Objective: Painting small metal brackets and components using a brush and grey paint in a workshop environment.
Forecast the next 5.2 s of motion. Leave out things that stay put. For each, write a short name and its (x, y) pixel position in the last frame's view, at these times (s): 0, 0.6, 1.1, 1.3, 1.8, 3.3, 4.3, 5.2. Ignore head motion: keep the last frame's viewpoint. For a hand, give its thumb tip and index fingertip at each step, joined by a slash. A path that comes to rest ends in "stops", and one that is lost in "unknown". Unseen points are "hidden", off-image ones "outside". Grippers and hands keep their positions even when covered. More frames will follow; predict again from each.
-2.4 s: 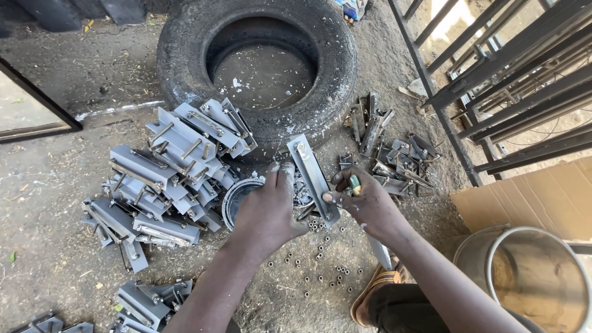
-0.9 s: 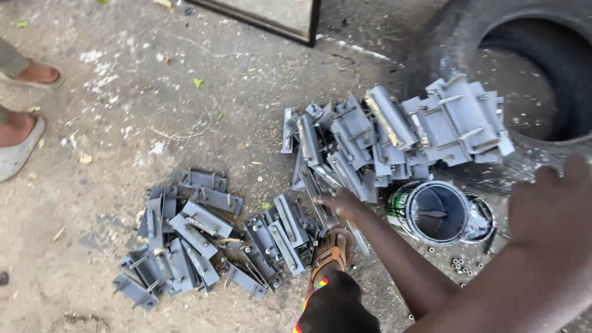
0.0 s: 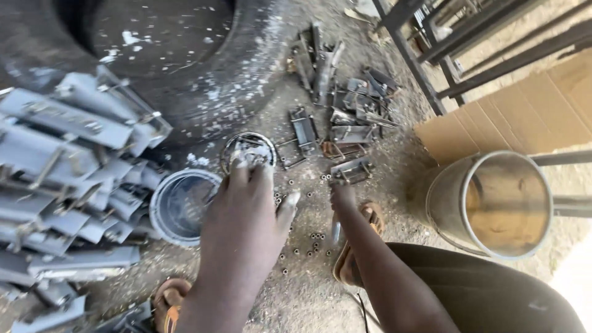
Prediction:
paintbrush with green-tipped handle: (336, 222) (334, 216) (323, 218) (318, 219) (302, 222) (379, 226) (421, 214) (424, 236)
steel angle bracket with holes: (304, 131) (304, 131) (307, 119) (301, 126) (295, 178) (300, 167) (391, 115) (482, 155)
dark metal strip with two bolts: (288, 155) (288, 155) (288, 155) (287, 151) hidden (204, 200) (202, 197) (226, 198)
light metal strip with two bolts: (312, 128) (312, 128) (313, 120) (309, 125) (306, 170) (341, 169) (409, 141) (412, 149)
left hand: (291, 208)/(265, 186) (298, 195)/(268, 172) (291, 190)/(257, 167) (283, 194)/(256, 181) (272, 194)/(259, 178) (190, 199)/(188, 204) (180, 204)/(188, 201) (228, 222)/(214, 210)
right hand: (333, 187)/(331, 185) (335, 174)/(356, 176) (320, 139)/(323, 123) (313, 144)/(312, 141) (301, 182)/(293, 183) (340, 193)/(352, 204) (397, 169)/(403, 166) (384, 168)/(395, 175)

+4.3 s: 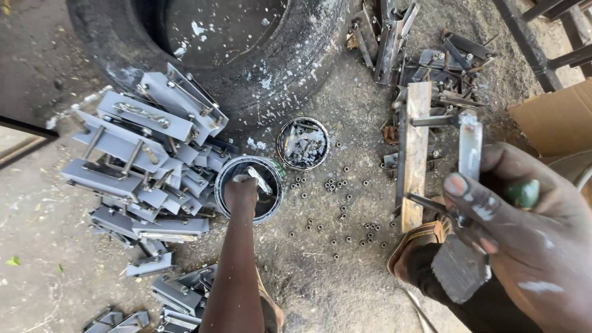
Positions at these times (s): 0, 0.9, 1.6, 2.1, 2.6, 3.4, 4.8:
paintbrush with green-tipped handle: (481, 242) (476, 275) (497, 278) (489, 266) (498, 276) (484, 265) (380, 289)
dark metal strip with two bolts: (259, 180) (275, 182) (234, 184) (248, 201) (247, 210) (242, 227) (291, 188)
light metal strip with two bolts: (469, 157) (464, 172) (447, 160) (435, 147) (420, 136) (409, 137) (315, 177)
left hand: (239, 186)/(247, 183) (278, 208)/(267, 195) (231, 203)/(232, 188) (242, 214)/(251, 209) (257, 223)/(266, 216) (228, 224)/(239, 221) (311, 224)/(314, 224)
right hand: (454, 183)/(464, 180) (430, 188)/(445, 197) (445, 186)/(464, 203) (439, 175)/(464, 196) (449, 172)/(477, 198) (443, 165)/(463, 183) (333, 233)/(332, 235)

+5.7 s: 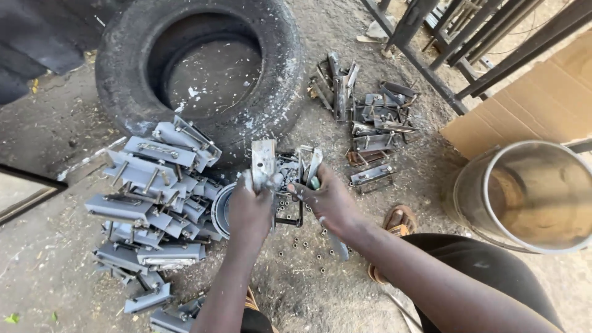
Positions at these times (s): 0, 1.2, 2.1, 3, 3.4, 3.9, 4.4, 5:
paintbrush with green-tipped handle: (331, 227) (319, 223) (261, 214) (261, 196) (249, 197) (242, 202) (250, 196) (264, 168)
steel angle bracket with holes: (264, 176) (294, 193) (74, 185) (88, 187) (102, 180) (113, 172) (146, 163) (180, 160)
light metal strip with two bolts: (314, 168) (258, 168) (258, 168) (258, 168) (258, 168) (258, 168) (258, 168) hidden
left hand: (281, 188)/(273, 187) (287, 219)/(292, 209) (113, 223)/(120, 203) (109, 218)/(106, 202) (117, 205)/(128, 188) (121, 208)/(139, 197) (144, 205)/(159, 194) (170, 204)/(182, 200)
right hand: (296, 191)/(306, 185) (305, 170)/(304, 165) (273, 200)/(271, 193) (261, 188)/(263, 185) (244, 200)/(251, 199) (241, 201)/(247, 197) (256, 193)/(260, 194) (275, 162)/(271, 156)

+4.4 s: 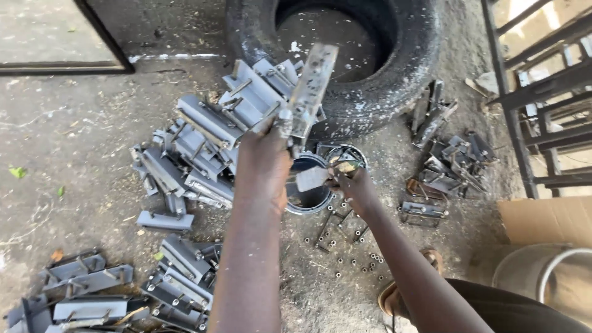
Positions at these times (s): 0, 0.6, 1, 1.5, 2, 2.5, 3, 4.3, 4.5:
paintbrush with green-tipped handle: (326, 174) (376, 156) (429, 157) (448, 155) (479, 113) (473, 142) (448, 195) (444, 215) (474, 150)
steel angle bracket with holes: (310, 94) (324, 109) (364, 140) (395, 148) (392, 161) (365, 139) (368, 127) (359, 111) (382, 128)
left hand: (288, 134)/(295, 131) (298, 146)/(294, 147) (331, 164)/(331, 161) (355, 175)/(361, 172) (367, 166)/(365, 166) (326, 171)/(324, 170) (331, 161)/(332, 159) (337, 152)/(343, 143) (347, 151)/(353, 145)
right hand: (336, 175)/(334, 178) (392, 155)/(390, 148) (451, 147)/(443, 140) (477, 140)/(464, 134) (500, 108)/(489, 104) (488, 151)/(468, 149) (448, 199)/(446, 187) (451, 228)/(444, 217) (484, 166)/(468, 143)

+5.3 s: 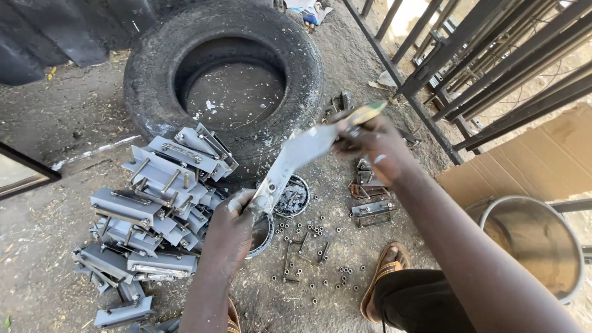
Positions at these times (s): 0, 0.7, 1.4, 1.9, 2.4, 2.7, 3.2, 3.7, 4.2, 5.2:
paintbrush with green-tipped handle: (335, 131) (343, 119) (358, 103) (327, 134) (288, 192) (277, 187) (302, 169) (312, 152) (307, 162) (288, 196)
steel angle bracket with holes: (279, 172) (273, 166) (285, 162) (271, 158) (263, 161) (271, 154) (270, 153) (274, 152) (262, 157) (261, 161)
left hand: (261, 210)/(267, 201) (246, 212)/(249, 200) (249, 204)/(232, 194) (240, 204)/(218, 196) (241, 200)/(247, 189) (239, 202)/(246, 195) (243, 196)/(254, 190) (243, 197)/(252, 190) (238, 196)/(246, 188) (232, 201)/(241, 195)
right hand: (341, 129)/(336, 123) (347, 115)/(344, 112) (358, 107)/(357, 106) (325, 139)/(320, 139) (298, 193)/(281, 191) (293, 199)/(278, 198) (307, 167)/(300, 163) (320, 147)/(314, 139) (307, 163)/(301, 155) (289, 198)/(280, 189)

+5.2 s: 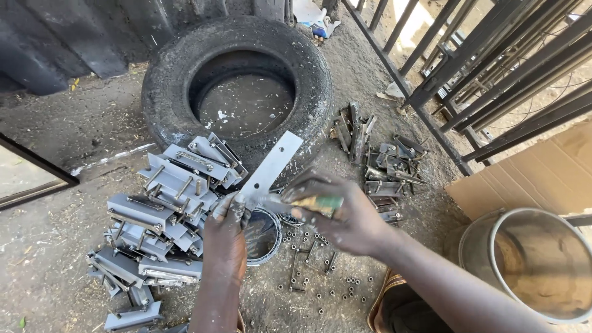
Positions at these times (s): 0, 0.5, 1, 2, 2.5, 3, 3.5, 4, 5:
paintbrush with green-tipped handle: (296, 203) (305, 188) (352, 114) (319, 201) (332, 186) (331, 187) (336, 172) (319, 179) (252, 228)
steel angle bracket with holes: (270, 169) (268, 161) (278, 164) (291, 201) (318, 206) (321, 206) (301, 195) (292, 205) (178, 181)
left hand: (242, 207)/(250, 202) (248, 202)/(251, 195) (247, 208)/(256, 201) (276, 223)/(286, 212) (286, 239)/(303, 215) (291, 239)/(292, 212) (282, 214)/(272, 211) (267, 221)/(285, 231) (172, 215)/(192, 207)
right hand: (297, 205)/(288, 195) (304, 190)/(293, 179) (358, 118)/(355, 115) (312, 216)/(296, 206) (320, 193)/(318, 193) (316, 197)/(312, 187) (323, 185)/(307, 179) (313, 185)/(303, 176) (246, 228)/(256, 234)

